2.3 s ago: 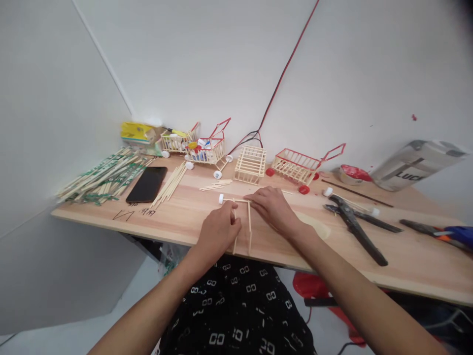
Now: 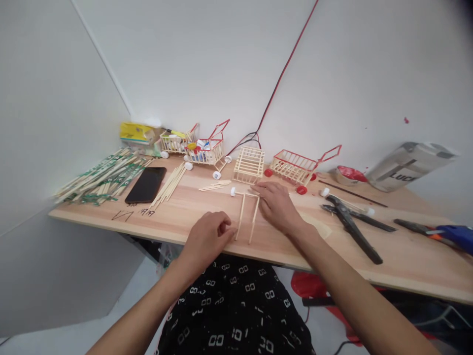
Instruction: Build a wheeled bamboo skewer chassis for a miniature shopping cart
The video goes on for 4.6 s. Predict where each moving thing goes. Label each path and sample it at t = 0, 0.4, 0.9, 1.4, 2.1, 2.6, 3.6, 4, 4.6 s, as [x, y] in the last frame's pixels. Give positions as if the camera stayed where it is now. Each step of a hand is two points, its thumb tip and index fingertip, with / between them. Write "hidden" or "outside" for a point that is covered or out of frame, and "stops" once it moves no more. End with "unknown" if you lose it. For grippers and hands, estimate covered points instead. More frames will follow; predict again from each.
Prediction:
tan paper sheet with skewer offcuts: [312, 228] [312, 228] [312, 228] [312, 228] [312, 228] [312, 228] [312, 228] [312, 228] [290, 226]
left hand: [233, 229]/[231, 228] [241, 231]/[239, 234] [236, 226]/[235, 233] [237, 225]/[234, 233] [247, 191]/[253, 193] [250, 193]/[253, 196] [240, 194]/[244, 196] [236, 191]/[246, 190] [230, 223]/[240, 219]
right hand: [262, 198]/[251, 188] [266, 200]/[254, 189] [263, 201]/[253, 186] [260, 199]/[259, 183] [261, 200]/[260, 193] [260, 200]/[259, 192] [262, 199]/[260, 192] [262, 199]/[259, 191] [278, 214]/[268, 211]

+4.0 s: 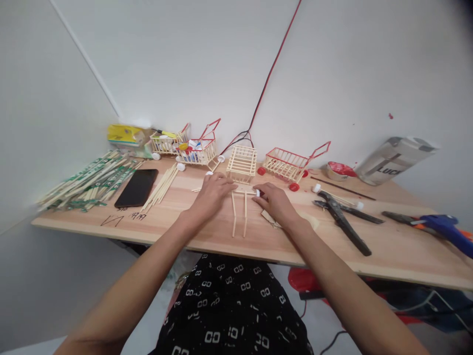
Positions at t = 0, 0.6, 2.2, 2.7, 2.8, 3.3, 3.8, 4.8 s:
bamboo axle with two white wheels: [338, 197] [338, 197] [338, 197] [338, 197] [338, 197] [338, 197] [338, 197] [242, 228]
tan paper sheet with skewer offcuts: [280, 223] [282, 223] [319, 221] stops
left hand: [229, 191]/[239, 190] [223, 223]/[232, 219] [233, 228]/[240, 222] [235, 230]/[241, 228] [235, 230]/[241, 227] [222, 225]/[231, 229] [228, 223]/[233, 222] [206, 212]/[211, 209]
right hand: [255, 198]/[252, 189] [270, 212]/[261, 209] unknown

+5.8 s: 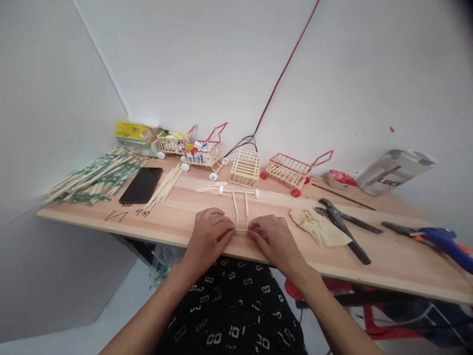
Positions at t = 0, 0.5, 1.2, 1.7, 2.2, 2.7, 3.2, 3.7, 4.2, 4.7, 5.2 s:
two-rail bamboo chassis with white wheels: [241, 206] [241, 206] [241, 206] [241, 206] [241, 206] [241, 206] [241, 206] [241, 206] [242, 222] [242, 220] [234, 217]
bamboo axle with two white wheels: [241, 230] [241, 231] [241, 232] [241, 231] [242, 231] [241, 232] [244, 236] [301, 205] [282, 205] stops
left hand: [234, 230]/[236, 230] [233, 231]/[235, 233] [234, 233]/[235, 235] [229, 204]/[235, 204] [229, 213]/[234, 216] [227, 210]/[233, 214] [225, 214]/[231, 217] [241, 202]/[248, 206] [244, 209]/[256, 225] [236, 214]/[249, 226] [232, 215]/[242, 222]
right hand: [252, 231]/[251, 232] [250, 233]/[251, 235] [250, 236]/[250, 237] [251, 236]/[251, 237] [256, 237]/[256, 235] [255, 237]/[254, 236] [262, 238]/[260, 239] [310, 216]/[310, 216] [288, 207]/[290, 211] [296, 210]/[296, 205] [296, 209]/[294, 205]

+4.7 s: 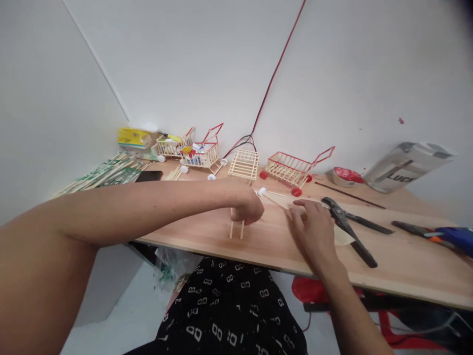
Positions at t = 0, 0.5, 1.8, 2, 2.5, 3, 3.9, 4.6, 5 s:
two-rail bamboo chassis with white wheels: [238, 222] [231, 218] [231, 208] [230, 211] [235, 213] [237, 216] stops
left hand: [231, 215]/[244, 227] [227, 217]/[237, 224] [215, 213]/[209, 221] [212, 209]/[208, 215] [233, 197]/[235, 200] [223, 213]/[223, 212] [232, 222]/[231, 221] [243, 195]/[239, 200] [240, 196]/[239, 196]
right hand: [295, 210]/[295, 205] [295, 209]/[293, 205] [252, 203]/[247, 203] [256, 212]/[246, 214] [258, 204]/[253, 208] [254, 215]/[256, 224] [258, 220]/[257, 221] [244, 201]/[248, 209] [246, 203]/[248, 208]

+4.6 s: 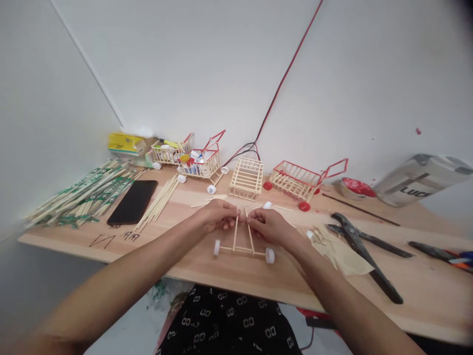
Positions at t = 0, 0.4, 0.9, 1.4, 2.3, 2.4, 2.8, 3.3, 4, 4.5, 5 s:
two-rail bamboo chassis with white wheels: [243, 235] [243, 233] [243, 233] [243, 233] [243, 233] [244, 231] [245, 229] [244, 233] [244, 232] [246, 233] [253, 228]
left hand: [247, 214]/[242, 218] [244, 213]/[243, 212] [247, 211]/[242, 211] [243, 205]/[238, 211] [244, 210]/[242, 215] [244, 210]/[243, 215] [247, 210]/[245, 214] [249, 206]/[253, 213] [253, 205]/[258, 214] [257, 213]/[259, 219] [267, 210]/[268, 218]
right hand: [248, 219]/[253, 229] [251, 221]/[253, 227] [249, 220]/[250, 226] [260, 213]/[257, 212] [304, 215]/[304, 215] [300, 222]/[300, 221] [275, 224]/[272, 225] [257, 235]/[253, 237] [277, 223]/[272, 226] [341, 226]/[340, 228] [338, 223]/[333, 223]

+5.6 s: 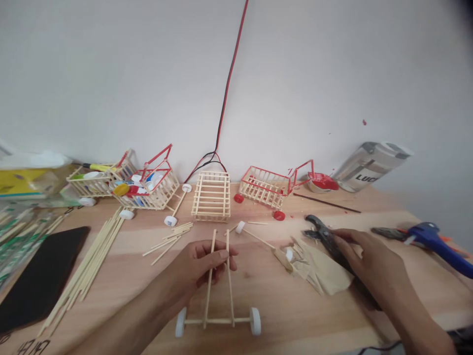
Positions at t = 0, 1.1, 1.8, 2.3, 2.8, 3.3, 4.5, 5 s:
two-rail bamboo chassis with white wheels: [220, 285] [219, 290] [217, 292] [217, 292] [223, 297] [226, 297] [228, 301] [228, 302]
bamboo axle with two white wheels: [264, 242] [264, 242] [264, 242] [264, 242] [264, 242] [261, 234] [239, 245] [239, 245]
left hand: [233, 252]/[237, 255] [232, 253]/[237, 256] [230, 254]/[234, 253] [230, 256]/[233, 253] [230, 260]/[232, 256] [230, 264]/[233, 260] [231, 271]/[235, 259] [232, 270]/[235, 258]
right hand: [337, 238]/[333, 236] [332, 250]/[335, 250] [332, 249]/[333, 249] [336, 245]/[338, 248] [279, 239]/[275, 236] [259, 236]/[259, 241] [245, 247]/[245, 251] [245, 247]/[246, 252]

